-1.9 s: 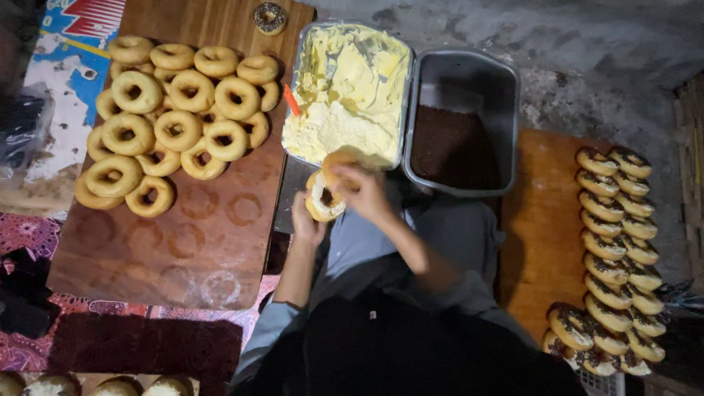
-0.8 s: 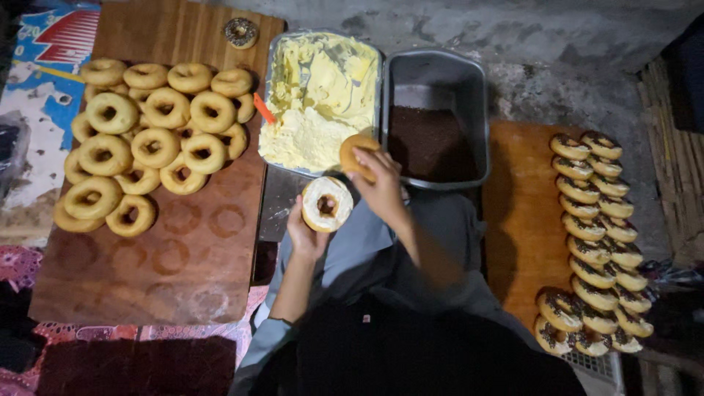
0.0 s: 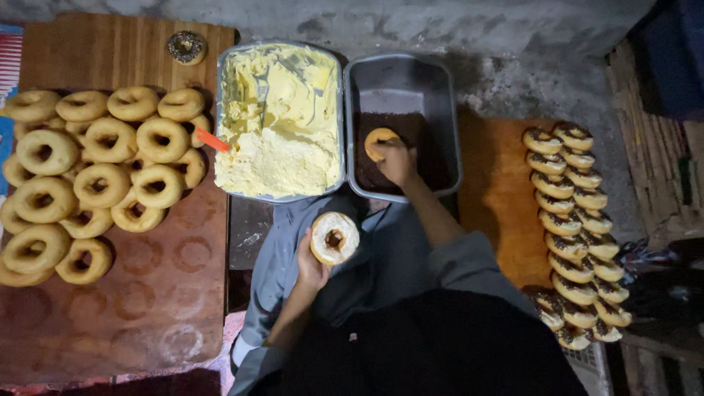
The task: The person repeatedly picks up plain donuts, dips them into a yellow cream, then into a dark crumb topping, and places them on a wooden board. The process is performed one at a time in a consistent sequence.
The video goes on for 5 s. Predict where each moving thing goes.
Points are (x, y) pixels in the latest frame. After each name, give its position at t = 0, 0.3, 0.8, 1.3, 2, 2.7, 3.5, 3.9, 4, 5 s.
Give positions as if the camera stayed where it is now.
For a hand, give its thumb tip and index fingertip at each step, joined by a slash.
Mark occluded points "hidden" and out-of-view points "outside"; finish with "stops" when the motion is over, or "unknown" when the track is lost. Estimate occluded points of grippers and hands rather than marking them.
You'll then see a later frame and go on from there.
ring donut: (382, 144) (405, 160) (530, 263) (534, 277) stops
ring donut: (334, 238) (333, 238) (330, 235) (379, 255) (388, 140) (539, 254) (553, 259) (551, 253) (548, 253) (512, 260)
left hand: (307, 232)/(328, 225) (306, 230)/(327, 223) (295, 228)/(318, 218) (359, 237)/(376, 235) (322, 220)/(338, 212) (321, 218)/(340, 211) (320, 220)/(338, 214) (314, 219)/(333, 212) (315, 219)/(335, 212) (100, 207)/(80, 218)
right hand: (380, 153)/(381, 139) (429, 158)/(421, 153) (556, 264)/(557, 256) (462, 245)/(453, 231) (381, 148)/(385, 137) (560, 265)/(564, 257) (528, 281)/(580, 266) (527, 276)/(579, 261) (526, 270)/(577, 254) (457, 223)/(481, 218)

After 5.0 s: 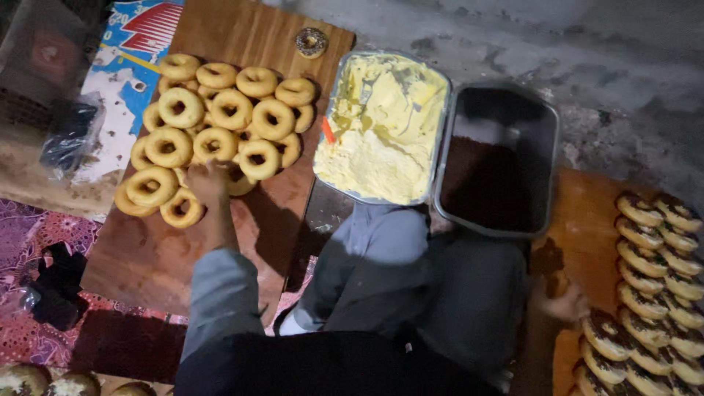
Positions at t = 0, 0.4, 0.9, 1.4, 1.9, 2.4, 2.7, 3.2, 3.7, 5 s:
ring donut: (259, 160) (251, 159) (328, 247) (350, 251) (393, 270) (388, 267) (380, 269) (315, 297) (322, 293) (322, 290)
ring donut: (216, 146) (224, 173) (347, 235) (335, 233) (406, 259) (407, 261) (400, 262) (332, 289) (341, 287) (341, 285)
orange-handled spatula: (328, 131) (328, 131) (328, 131) (328, 131) (359, 118) (453, 140) (452, 199) (389, 241) (349, 226) (430, 204)
left hand: (211, 158)/(192, 163) (244, 154)/(220, 154) (323, 244)/(324, 235) (336, 241)/(330, 224) (388, 265)/(386, 231) (382, 262)/(383, 229) (373, 266)/(380, 236) (313, 281)/(328, 276) (322, 275)/(337, 273) (319, 276)/(332, 270)
right hand: (540, 274)/(569, 277) (503, 254)/(522, 251) (357, 239)/(352, 224) (347, 226)/(335, 216) (347, 134)/(348, 131) (457, 142)/(455, 138) (457, 206)/(455, 201) (389, 251)/(391, 241) (350, 236)/(346, 232) (431, 208)/(431, 203)

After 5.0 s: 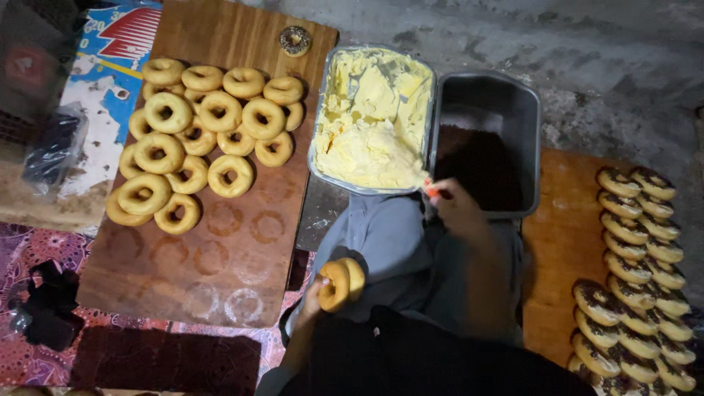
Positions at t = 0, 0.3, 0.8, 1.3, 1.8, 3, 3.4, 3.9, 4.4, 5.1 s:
ring donut: (332, 285) (331, 288) (338, 285) (336, 284) (327, 224) (377, 141) (372, 150) (380, 155) (380, 200) (467, 165)
ring donut: (350, 278) (349, 280) (355, 279) (354, 280) (318, 233) (354, 210) (336, 205) (342, 203) (365, 208) (394, 227)
orange-handled spatula: (431, 190) (380, 187) (383, 200) (324, 110) (323, 129) stops
left hand: (328, 271)/(339, 265) (328, 270)/(339, 266) (334, 269)/(344, 263) (333, 270)/(342, 266) (299, 227)/(312, 219) (345, 211)/(347, 198) (311, 203)/(328, 189) (319, 206)/(337, 191) (345, 192)/(366, 182) (371, 215)/(391, 211)
right hand: (433, 194)/(432, 189) (377, 184)/(375, 179) (379, 204)/(380, 192) (327, 117)/(324, 100) (330, 251)/(330, 233) (369, 157)/(370, 139) (359, 175)/(358, 156) (367, 176)/(365, 156) (389, 226)/(386, 191) (474, 170)/(474, 156)

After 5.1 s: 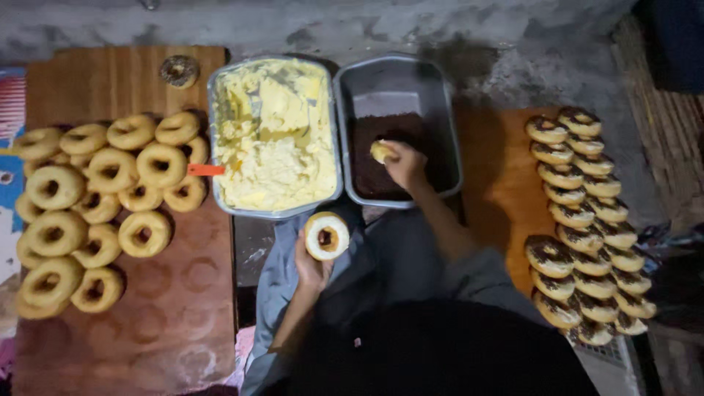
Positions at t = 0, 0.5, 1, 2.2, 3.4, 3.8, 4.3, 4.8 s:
ring donut: (384, 152) (518, 212) (538, 226) stops
ring donut: (326, 235) (308, 228) (359, 248) (430, 176) (454, 181) (379, 148) (480, 201) (520, 206)
left hand: (299, 231)/(318, 220) (287, 225)/(308, 211) (344, 228)/(364, 226) (315, 219)/(327, 210) (312, 219)/(327, 208) (316, 223)/(329, 210) (315, 221)/(330, 208) (311, 217)/(324, 206)
right hand: (393, 155)/(389, 141) (534, 219)/(538, 211) (488, 221)/(483, 208) (456, 168)/(457, 157) (489, 165)/(479, 160) (375, 159)/(373, 141) (511, 205)/(518, 193) (548, 215)/(571, 208)

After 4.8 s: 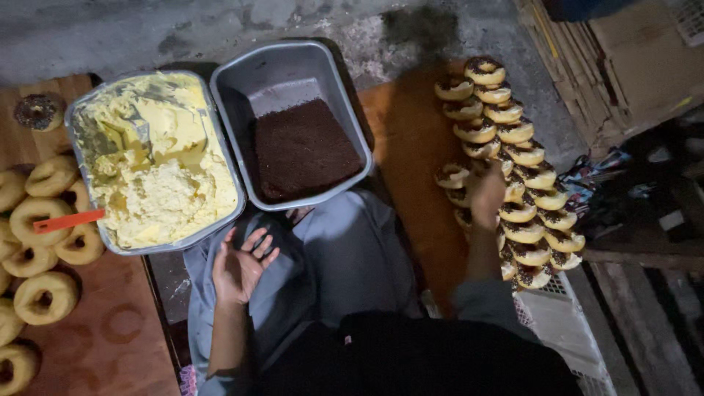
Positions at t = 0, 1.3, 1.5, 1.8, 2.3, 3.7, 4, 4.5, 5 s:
ring donut: outside outside outside outside outside (242, 288) (158, 276) (142, 257) (159, 247)
ring donut: outside outside outside outside outside (170, 280) (168, 288) (159, 293) (183, 280)
left hand: (222, 244)/(235, 229) (212, 253)/(219, 238) (143, 286)/(148, 277) outside outside (161, 278)/(158, 272) (141, 294)/(159, 271) (128, 303)/(147, 277) (152, 287)/(170, 268)
right hand: (473, 173)/(491, 160) (423, 174)/(455, 149) (404, 191)/(439, 167) (369, 196)/(399, 171) (338, 202)/(362, 181) (251, 283)/(217, 266) (179, 285)/(157, 266) (168, 269)/(146, 266) (177, 281)/(150, 265)

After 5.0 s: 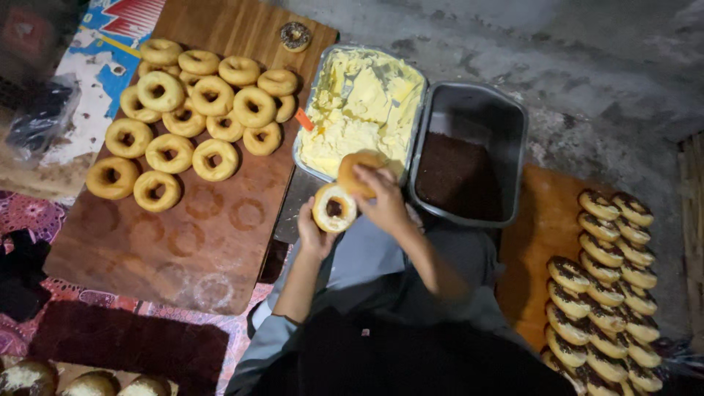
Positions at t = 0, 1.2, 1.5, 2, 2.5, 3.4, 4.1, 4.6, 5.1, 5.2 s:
ring donut: (363, 174) (424, 171) (436, 167) (525, 233) (572, 256) (586, 252) hidden hidden hidden hidden
ring donut: (334, 208) (361, 204) (375, 222) (370, 216) (379, 215) (451, 174) (588, 237) (569, 226) hidden hidden
left hand: (310, 198)/(328, 193) (337, 196)/(361, 192) (351, 213)/(372, 210) (348, 206)/(368, 204) (358, 207)/(378, 203) (379, 208)/(392, 206) (378, 209)/(391, 206) (372, 210)/(383, 203) (313, 184)/(318, 182) (247, 174)/(243, 175)
right hand: (349, 205)/(347, 182) (428, 188)/(430, 164) (434, 177)/(438, 160) (551, 244)/(543, 229) (589, 267)/(594, 267) (444, 181)/(444, 170) (604, 245)/(608, 241) (579, 238)/(581, 233) (503, 235)/(507, 225) (490, 225)/(492, 215)

